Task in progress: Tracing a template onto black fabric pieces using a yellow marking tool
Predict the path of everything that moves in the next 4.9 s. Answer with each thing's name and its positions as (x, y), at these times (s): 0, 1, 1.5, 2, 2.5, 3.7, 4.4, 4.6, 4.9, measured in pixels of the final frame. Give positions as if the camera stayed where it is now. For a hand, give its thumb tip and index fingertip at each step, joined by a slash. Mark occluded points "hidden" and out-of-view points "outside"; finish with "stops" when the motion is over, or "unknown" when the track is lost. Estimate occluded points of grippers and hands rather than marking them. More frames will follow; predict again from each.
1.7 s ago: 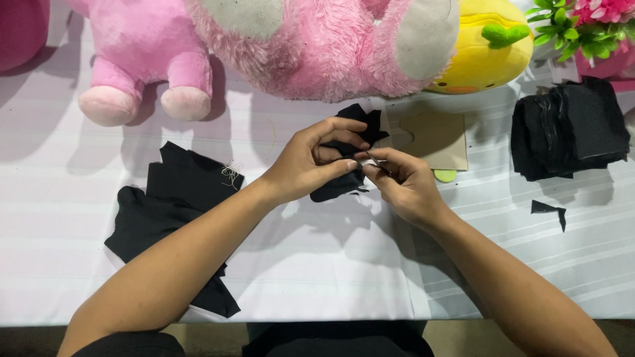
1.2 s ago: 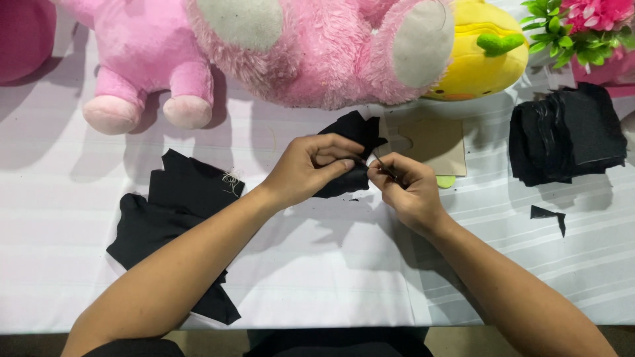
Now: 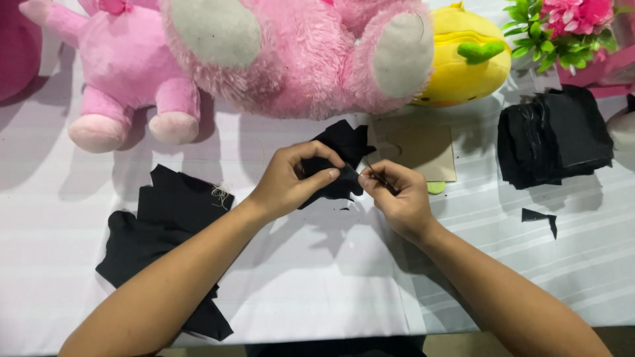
left hand: (334, 170)/(343, 164) (336, 170)/(345, 159) (336, 169)/(342, 158) (335, 167)/(341, 153) (341, 172)/(347, 152) (341, 175)/(345, 149) (330, 169)/(336, 162) (329, 161)/(339, 158) (333, 169)/(336, 156)
right hand: (365, 177)/(362, 180) (366, 175)/(363, 177) (371, 175)/(358, 171) (373, 167)/(362, 183) (372, 168)/(358, 172) (357, 181)/(355, 170) (370, 174)/(368, 180) (368, 175)/(365, 182) (384, 158)/(368, 165)

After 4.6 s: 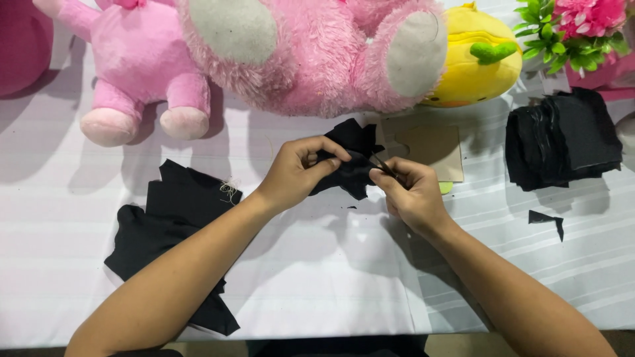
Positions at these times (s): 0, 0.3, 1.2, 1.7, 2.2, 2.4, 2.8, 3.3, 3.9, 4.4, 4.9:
metal thread snips: (386, 169) (384, 163) (370, 171) (364, 171) (364, 172) (364, 172) (363, 172) (364, 172) (358, 173) (374, 164) (362, 177)
jagged black fabric piece: (349, 174) (349, 171) (339, 169) (339, 170) (338, 171) (339, 171) (339, 171) (338, 172) (335, 177) stops
left hand: (337, 159)/(348, 155) (342, 166)/(346, 154) (351, 171)/(357, 150) (343, 166)/(347, 151) (348, 171)/(346, 143) (348, 170)/(345, 143) (348, 172)/(346, 143) (345, 171)/(342, 138) (344, 178)/(345, 140) stops
right hand: (376, 173)/(373, 180) (393, 156)/(377, 163) (378, 165)/(369, 186) (369, 176)/(364, 184) (369, 179)/(363, 189) (369, 178)/(364, 188) (369, 176)/(363, 189) (372, 176)/(364, 188) (365, 178)/(359, 191) (382, 166)/(370, 180) (374, 177)/(368, 197)

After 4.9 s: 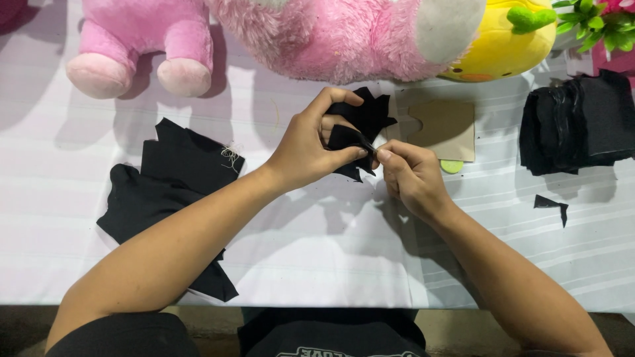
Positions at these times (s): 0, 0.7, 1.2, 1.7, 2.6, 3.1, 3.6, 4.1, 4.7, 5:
metal thread snips: (372, 150) (367, 149) (389, 137) (392, 150) (398, 143) (379, 140) (375, 139) (378, 136) (374, 141) (375, 140)
jagged black fabric piece: (350, 148) (348, 152) (351, 153) (354, 155) (347, 150) (352, 149) (353, 153) (353, 154) (354, 156) (356, 159)
left hand: (356, 150)/(360, 103) (357, 156)/(363, 104) (357, 159)/(363, 103) (363, 166)/(373, 116) (352, 122)/(361, 114) (355, 130)/(351, 112) (359, 133)/(353, 115) (358, 131)/(352, 111) (357, 135)/(350, 116) (361, 139)/(356, 120)
right hand: (385, 149)/(376, 170) (375, 151)/(366, 166) (391, 145)/(381, 147) (371, 149)/(370, 148) (384, 145)/(379, 134) (390, 144)/(374, 152) (385, 145)/(372, 153) (388, 142)/(374, 154) (384, 146)/(371, 153) (383, 144)/(373, 157)

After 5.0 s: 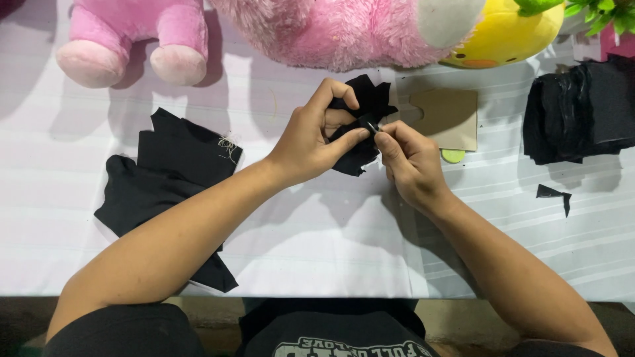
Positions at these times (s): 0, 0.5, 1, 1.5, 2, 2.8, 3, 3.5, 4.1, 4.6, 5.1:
metal thread snips: (375, 129) (376, 130) (377, 130) (378, 129) (374, 135) (390, 127) (412, 114) (420, 112) (392, 127) (362, 166) (370, 170)
jagged black fabric piece: (355, 149) (355, 150) (354, 150) (355, 150) (353, 150) (354, 150) (352, 145) (360, 121) (363, 132) (348, 129) (348, 129)
left hand: (361, 128)/(355, 108) (363, 130)/(356, 109) (358, 130)/(356, 107) (356, 127)/(352, 102) (356, 124)/(357, 101) (353, 127)/(357, 103) (357, 116)/(368, 94) (337, 97)/(351, 84) (348, 115)/(360, 90) (310, 41)/(254, 63) (283, 232)/(298, 204)
right hand: (383, 134)/(373, 147) (382, 133)/(373, 147) (385, 135)/(375, 151) (388, 132)/(378, 148) (384, 136)/(372, 155) (399, 126)/(384, 140) (403, 124)/(400, 131) (406, 118)/(403, 133) (372, 137)/(386, 126) (356, 176)/(357, 158) (457, 320)/(453, 279)

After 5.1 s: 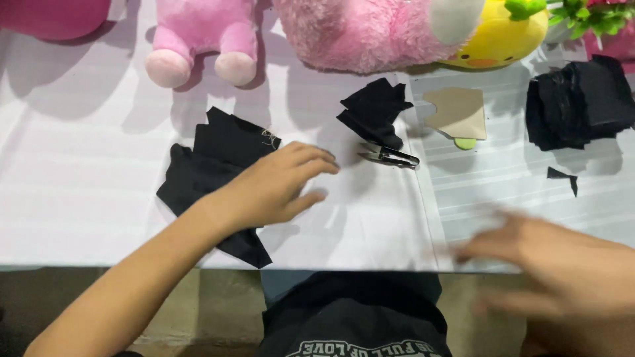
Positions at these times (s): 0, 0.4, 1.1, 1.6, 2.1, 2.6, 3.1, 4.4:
jagged black fabric piece: (371, 121) (371, 121) (386, 131) (479, 116) (498, 145) (482, 140) (428, 127) (417, 165)
black fabric cutout: (381, 96) (381, 96) (381, 96) (381, 96) (381, 96) (387, 116) (392, 133) (585, 155)
left hand: (321, 196)/(335, 171) (368, 225)/(380, 207) (404, 124)/(409, 109) (505, 104)/(509, 110) (551, 99)/(569, 101) (536, 99)/(570, 111) (389, 140)/(398, 120) (606, 141)/(615, 128)
right hand: (480, 256)/(474, 226) (571, 210)/(607, 178) (607, 221)/outside (521, 210)/(556, 163) (518, 163)/(518, 145) (487, 179)/(505, 144) (462, 159)/(453, 150) (587, 169)/(592, 160)

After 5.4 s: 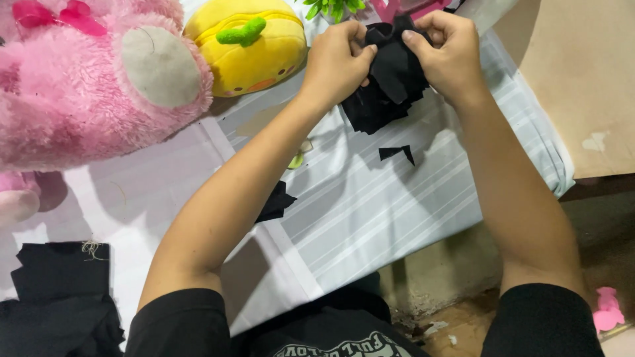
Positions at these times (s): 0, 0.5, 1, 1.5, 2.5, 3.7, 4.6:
jagged black fabric piece: (275, 201) (275, 201) (275, 201) (224, 236) (189, 268) stops
black fabric cutout: (399, 61) (379, 67) stops
left hand: (370, 49)/(368, 53) (337, 107)/(332, 93) (225, 192)/(219, 178) (195, 245)/(198, 239) (189, 201)/(191, 194) (194, 186)/(178, 181) (247, 216)/(253, 204)
right hand: (404, 33)/(408, 38) (376, 73)/(378, 37) (313, 162)/(303, 124) (280, 181)/(262, 161) (223, 184)/(221, 181) (228, 176)/(222, 170) (290, 210)/(289, 195)

